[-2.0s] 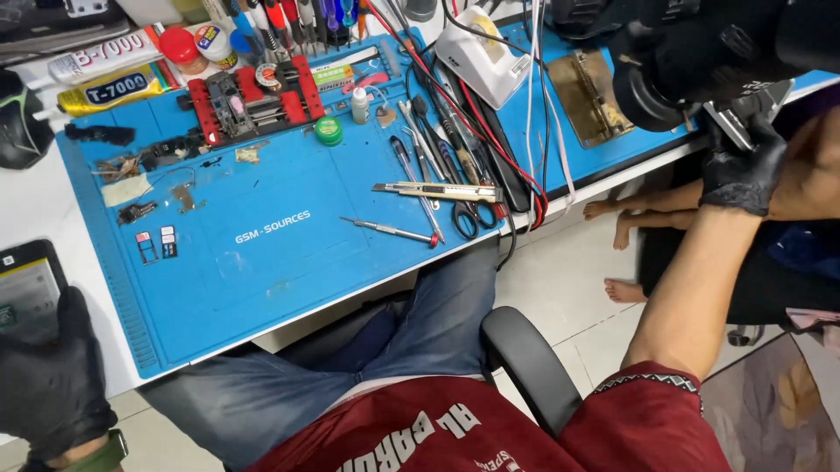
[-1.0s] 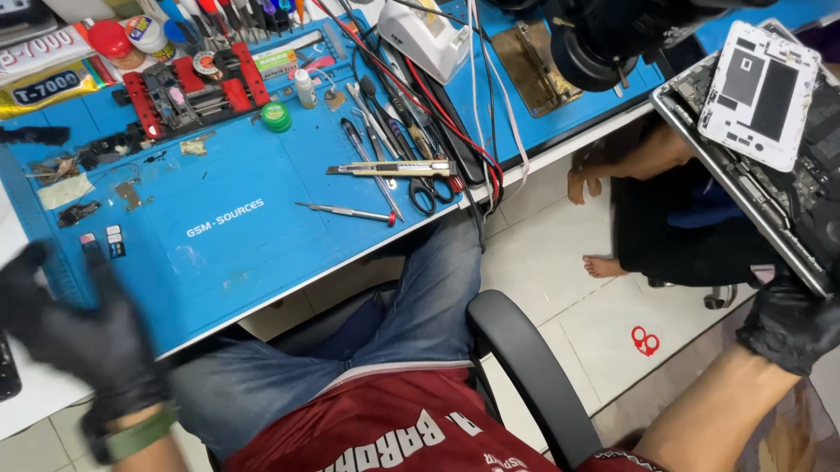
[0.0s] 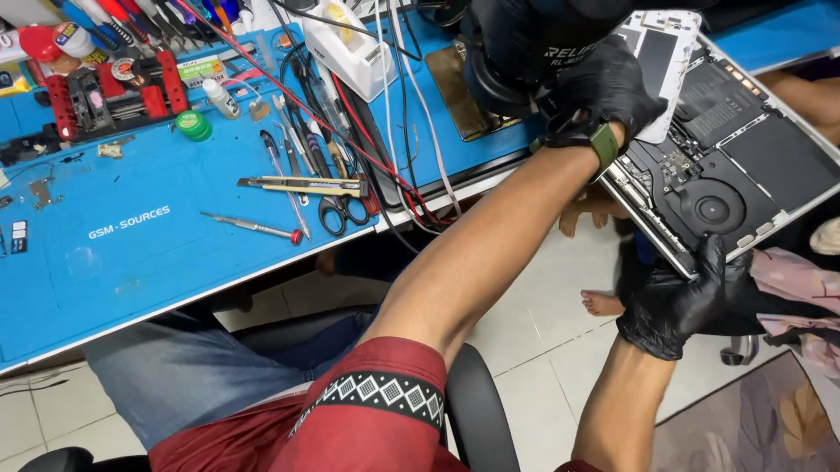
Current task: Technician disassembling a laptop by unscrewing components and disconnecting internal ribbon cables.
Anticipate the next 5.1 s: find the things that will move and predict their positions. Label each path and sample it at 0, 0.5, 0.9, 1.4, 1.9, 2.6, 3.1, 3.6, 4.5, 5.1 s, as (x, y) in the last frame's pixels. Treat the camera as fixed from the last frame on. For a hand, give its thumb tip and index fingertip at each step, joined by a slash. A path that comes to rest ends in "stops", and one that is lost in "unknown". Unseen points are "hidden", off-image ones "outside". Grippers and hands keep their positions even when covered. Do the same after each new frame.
open silver laptop: (722, 160) (746, 163) (733, 211) (669, 419) (127, 299) (36, 306) (42, 363) (169, 303) (70, 309) (84, 308)
left hand: (665, 100)/(609, 58) outside outside/(664, 30) (441, 330)/(477, 314) (5, 416)/(8, 377) outside (160, 445)/(122, 387) (237, 408)/(253, 372) (84, 465)/(144, 418) outside
right hand: (714, 239)/(735, 220) (711, 143)/(739, 109) (632, 86)/(646, 43) (605, 345)/(626, 303) (296, 307)/(295, 265) (176, 190)/(169, 177) outside (185, 211)/(179, 200) (183, 220)/(160, 193) (150, 237)/(124, 191)

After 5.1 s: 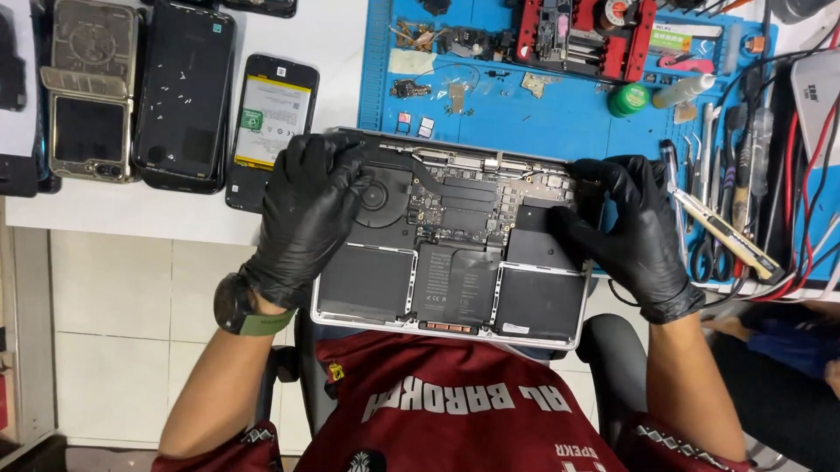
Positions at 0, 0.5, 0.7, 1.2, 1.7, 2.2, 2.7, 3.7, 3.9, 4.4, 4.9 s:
open silver laptop: (457, 239) (457, 238) (457, 238) (457, 238) (459, 234) (455, 231) (450, 243) (481, 234) stops
cream utility knife: (726, 235) (726, 235) (726, 235) (726, 235) (726, 235) (726, 235) (718, 216) (702, 236) stops
left hand: (367, 173)/(363, 152) (377, 174)/(367, 137) (375, 165)/(368, 138) (382, 162)/(372, 135) (374, 153)/(366, 145) (378, 161)/(382, 135) (312, 294)/(318, 284) (322, 289)/(301, 285) (359, 267)/(350, 256) (431, 232)/(424, 222) (431, 235)/(435, 221)
right hand: (563, 212)/(577, 161) (570, 209)/(573, 166) (554, 204)/(565, 163) (548, 201)/(567, 167) (548, 202)/(566, 173) (564, 203)/(579, 169) (749, 236)/(747, 223) (582, 64)/(589, 33) (570, 102)/(573, 82) (523, 150)/(525, 135) (443, 203)/(452, 179)

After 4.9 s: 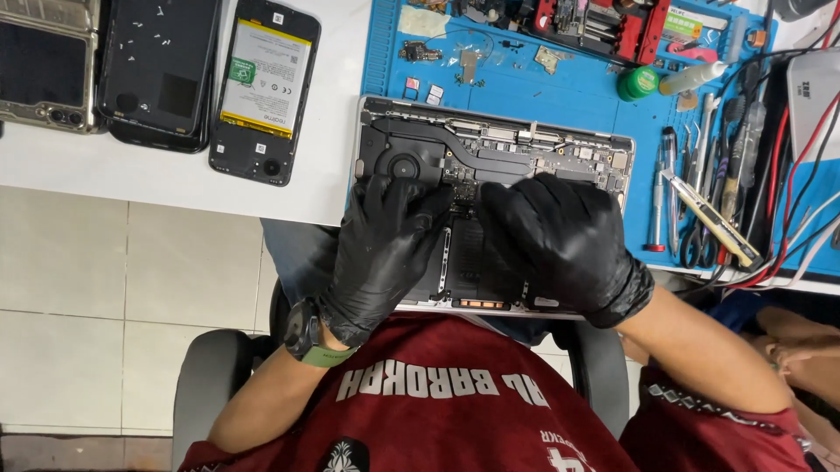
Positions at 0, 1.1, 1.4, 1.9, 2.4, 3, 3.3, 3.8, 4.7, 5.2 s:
left hand: (441, 216)/(445, 201) (430, 198)/(466, 173) (424, 197)/(471, 176) (456, 206)/(475, 189) (463, 199)/(462, 186) (482, 218)/(469, 206) (490, 219)/(476, 206) (442, 88)/(493, 88) (490, 192)/(509, 123) (451, 203)/(510, 178)
right hand: (460, 182)/(470, 156) (453, 215)/(513, 241) (482, 210)/(494, 199) (515, 226)/(508, 207) (529, 224)/(519, 204) (534, 215)/(530, 205) (530, 216)/(538, 215) (521, 207)/(501, 188) (515, 202)/(500, 179) (523, 217)/(518, 191)

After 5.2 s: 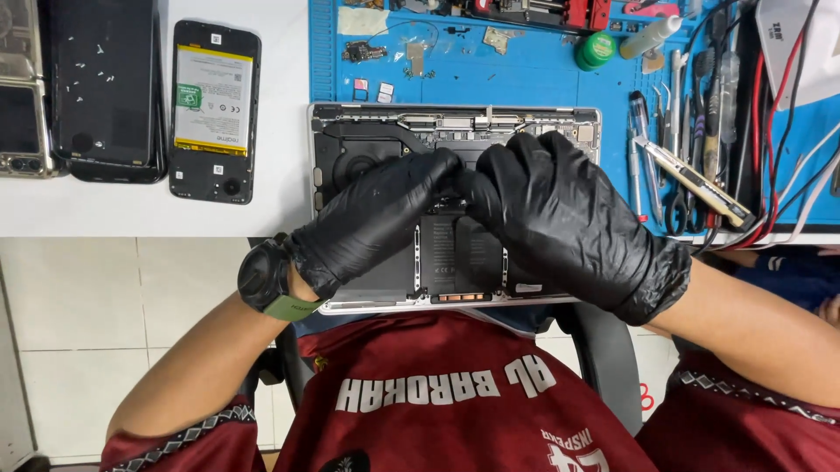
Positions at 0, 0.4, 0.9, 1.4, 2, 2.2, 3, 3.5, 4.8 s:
purple-handled screwdriver: hidden hidden hidden (511, 190) (542, 187) (530, 192) (507, 191) (518, 193) hidden
left hand: (412, 192)/(463, 159) (405, 191)/(454, 160) (422, 187)/(468, 158) (439, 195)/(473, 158) (465, 187)/(459, 173) (472, 190)/(454, 178) (438, 197)/(465, 164) (466, 188)/(461, 168) (433, 73)/(482, 12)
right hand: (481, 196)/(470, 170) (504, 177)/(477, 169) (510, 196)/(504, 170) (517, 177)/(508, 174) (559, 173)/(552, 177) (538, 175)/(534, 177) (511, 174)/(501, 176) (524, 178)/(519, 176) (509, 185)/(513, 193)

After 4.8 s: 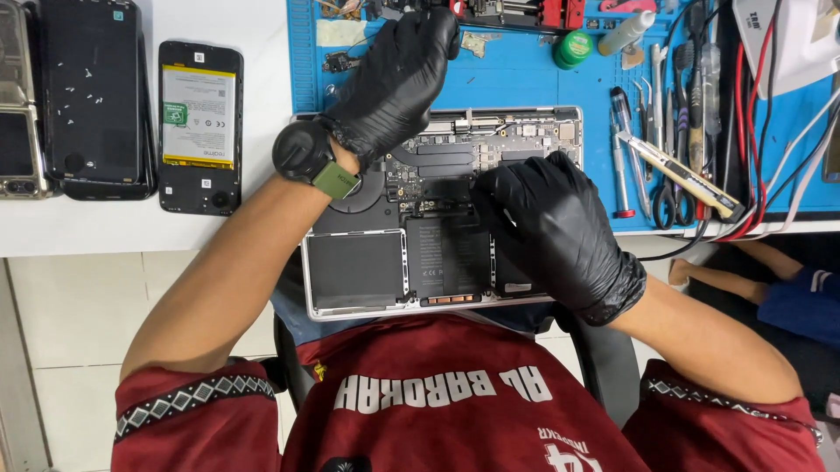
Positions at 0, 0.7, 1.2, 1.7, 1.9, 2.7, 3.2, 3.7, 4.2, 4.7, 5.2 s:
left hand: (411, 79)/(453, 17) (393, 182)/(408, 162) (427, 205)/(422, 169) (422, 205)/(420, 164) (412, 202)/(406, 151) (432, 194)/(460, 175) (415, 195)/(458, 162) (418, 192)/(461, 164) (415, 189)/(461, 165) (421, 189)/(463, 164) (413, 189)/(468, 173)
right hand: (482, 186)/(486, 193) (440, 195)/(461, 212) (461, 200)/(434, 201) (451, 197)/(428, 199) (463, 188)/(422, 172) (432, 197)/(441, 192) (448, 204)/(430, 180) (452, 210)/(449, 186) (452, 221)/(461, 198) (459, 206)/(461, 190) (499, 222)/(492, 208)

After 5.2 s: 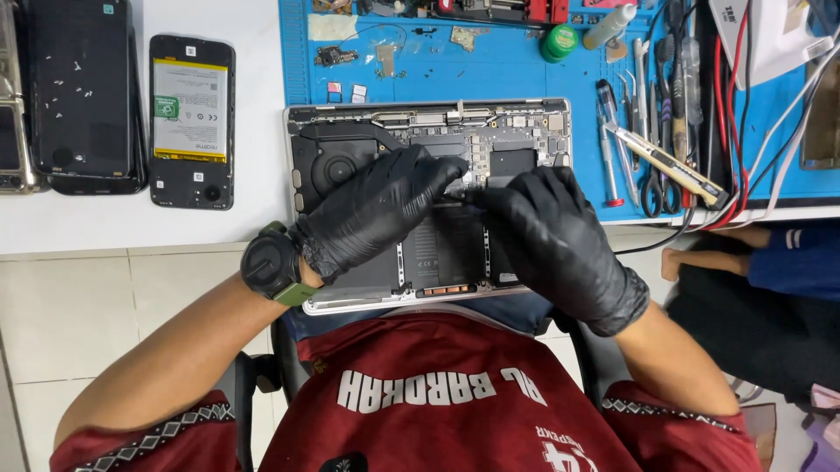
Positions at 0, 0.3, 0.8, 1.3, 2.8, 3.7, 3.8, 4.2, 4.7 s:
purple-handled screwdriver: (472, 201) (575, 197) (534, 211) (530, 212) (526, 210) (564, 223) (560, 221) (558, 219) (546, 222)
left hand: (408, 180)/(462, 159) (436, 184)/(444, 155) (349, 170)/(345, 161) (331, 160)/(316, 153) (385, 183)/(381, 154) (405, 190)/(401, 175) (394, 193)/(400, 172) (403, 186)/(393, 176) (393, 177)/(389, 167)
right hand: (493, 208)/(486, 193) (595, 191)/(585, 187) (546, 220)/(548, 208) (537, 226)/(542, 208) (540, 214)/(544, 194) (465, 209)/(454, 172) (455, 207)/(443, 173) (445, 200)/(436, 159) (415, 218)/(421, 159)

